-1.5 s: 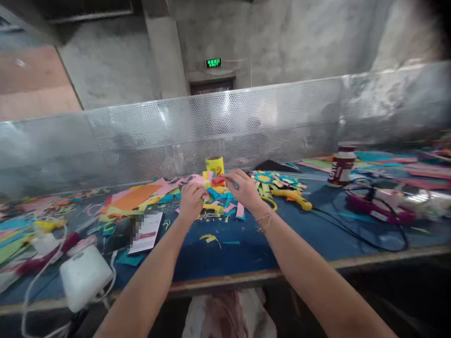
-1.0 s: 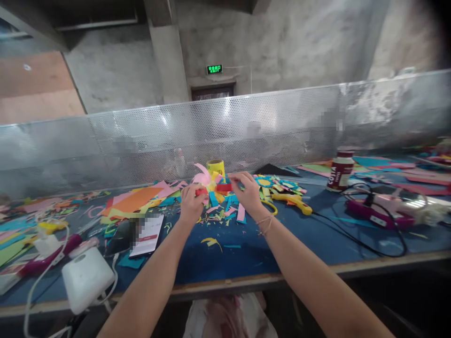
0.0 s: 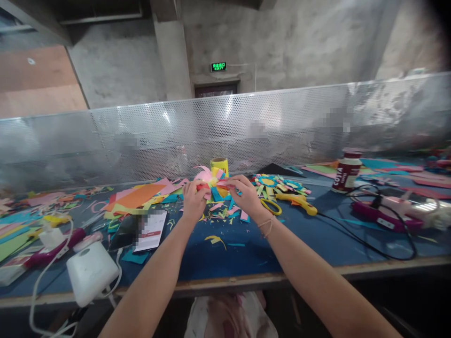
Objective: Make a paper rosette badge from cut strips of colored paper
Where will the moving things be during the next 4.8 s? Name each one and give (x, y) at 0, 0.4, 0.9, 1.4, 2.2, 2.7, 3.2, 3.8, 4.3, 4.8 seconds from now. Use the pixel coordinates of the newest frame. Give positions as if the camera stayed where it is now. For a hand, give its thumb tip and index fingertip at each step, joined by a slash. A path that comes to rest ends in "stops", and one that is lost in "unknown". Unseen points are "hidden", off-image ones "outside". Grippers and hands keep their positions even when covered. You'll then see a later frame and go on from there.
multicolored paper rosette with pink tails: (214, 185) (213, 185) (214, 187) (214, 191) (217, 190) (217, 190) (220, 197) (218, 199) (218, 199) (217, 186)
left hand: (204, 192)/(209, 194) (205, 192)/(210, 195) (206, 192)/(209, 194) (208, 193)/(212, 194) (211, 187)/(206, 183) (214, 189)/(211, 184) unknown
right hand: (232, 187)/(223, 185) (225, 192)/(217, 190) (225, 194)/(215, 192) (224, 198)/(217, 196) (237, 180)/(241, 167) (224, 188)/(224, 178) (225, 193)/(221, 182) (222, 195)/(219, 183) (221, 195)/(219, 184) (231, 190)/(226, 188)

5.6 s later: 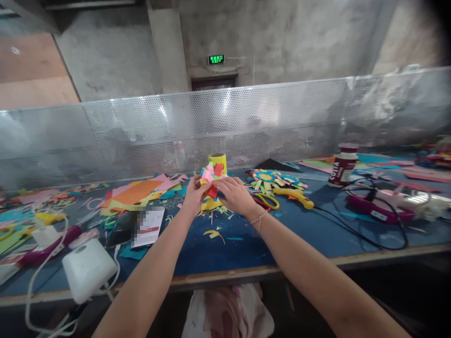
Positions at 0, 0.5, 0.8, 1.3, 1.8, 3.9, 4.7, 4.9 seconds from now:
multicolored paper rosette with pink tails: (211, 181) (210, 181) (209, 181) (209, 182) (209, 182) (222, 185) (215, 185) (214, 189)
left hand: (212, 184)/(205, 177) (209, 182)/(202, 176) (208, 181)/(201, 175) (208, 181)/(201, 177) (208, 181)/(201, 177) (206, 182)/(204, 181) (202, 181)/(201, 180) (203, 185)/(203, 184)
right hand: (219, 195)/(211, 184) (217, 198)/(207, 185) (217, 199)/(208, 185) (216, 202)/(207, 187) (216, 201)/(207, 186) (228, 177)/(226, 175) (227, 178)/(222, 178) (224, 182)/(217, 184)

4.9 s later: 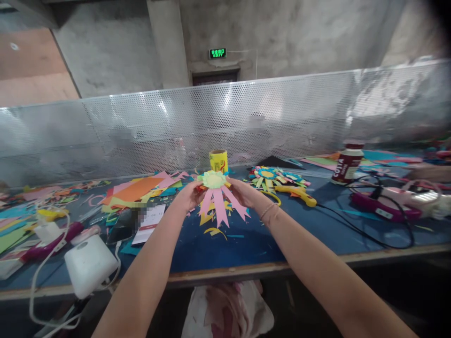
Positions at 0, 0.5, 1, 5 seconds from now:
multicolored paper rosette with pink tails: (214, 186) (214, 201) stops
left hand: (204, 183)/(204, 182) (205, 199)/(201, 194) (202, 202)/(199, 193) (197, 192)/(200, 190)
right hand: (224, 179)/(218, 181) (222, 205)/(226, 199) (226, 202)/(226, 199) (251, 183)/(251, 180)

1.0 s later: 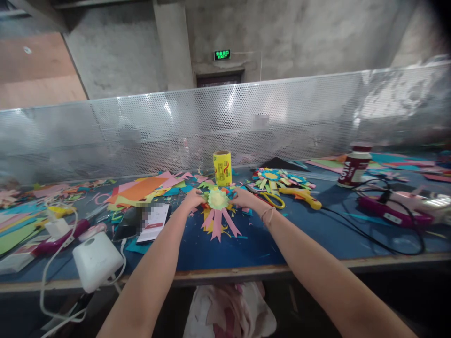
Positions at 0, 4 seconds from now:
left hand: (205, 202)/(202, 194) (201, 192)/(204, 191)
right hand: (230, 203)/(230, 200) (255, 185)/(255, 181)

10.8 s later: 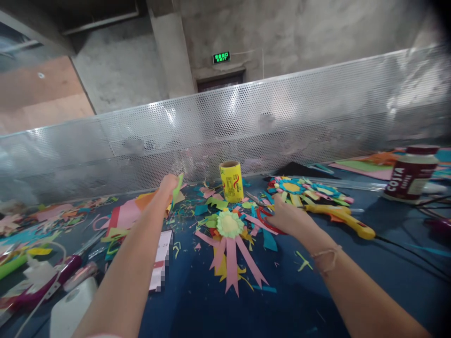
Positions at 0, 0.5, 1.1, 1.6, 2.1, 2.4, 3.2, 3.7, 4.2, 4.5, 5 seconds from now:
red and yellow handled scissors: (265, 208) (257, 198) (275, 195) (269, 197) (288, 191) (289, 189) (289, 191) (283, 194) (276, 197) (259, 203) (251, 218)
lime green paper sheet: (178, 189) (194, 171) (233, 199) (229, 198) (243, 214) (242, 214) (239, 209) (240, 212) (223, 198) (196, 185) (180, 181)
left hand: (180, 179)/(179, 183) (179, 151)/(180, 153) (211, 186)/(214, 188) (221, 217)/(223, 216) (228, 228)/(227, 232) (227, 227)/(227, 229) (227, 226)/(224, 228) (227, 228)/(225, 230) (215, 216)/(217, 216) (204, 213)/(201, 204) (201, 211)/(193, 200)
right hand: (268, 216)/(273, 203) (252, 203)/(257, 189) (254, 200)/(266, 185) (251, 201)/(264, 186) (267, 192)/(281, 181) (268, 192)/(283, 182) (264, 194)/(277, 185) (261, 199)/(276, 188) (260, 194)/(269, 190) (249, 202)/(253, 198) (238, 217)/(244, 216)

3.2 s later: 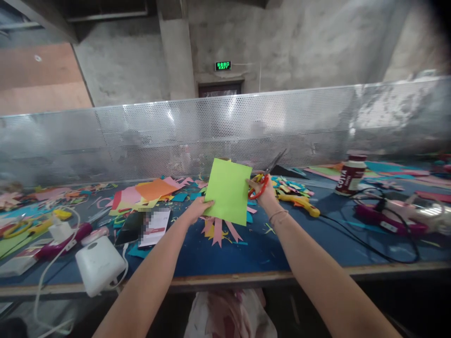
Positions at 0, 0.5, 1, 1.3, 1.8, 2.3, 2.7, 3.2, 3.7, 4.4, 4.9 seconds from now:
red and yellow handled scissors: (264, 178) (260, 181) (255, 183) (243, 187) (236, 197) (233, 194) stops
lime green paper sheet: (228, 191) (228, 193) (216, 182) (195, 171) (183, 166) (193, 164) stops
left hand: (217, 201)/(215, 204) (217, 203)/(215, 206) (209, 195)/(210, 196) (200, 193)/(198, 187) (198, 191)/(192, 182) (204, 192)/(201, 185) (204, 191)/(200, 185) (203, 191)/(199, 185) (203, 191)/(199, 184) (203, 191)/(198, 182) (198, 187)/(196, 182)
right hand: (246, 180)/(257, 174) (244, 184)/(256, 177) (244, 180)/(251, 179) (235, 185)/(239, 184) (226, 196)/(231, 197) stops

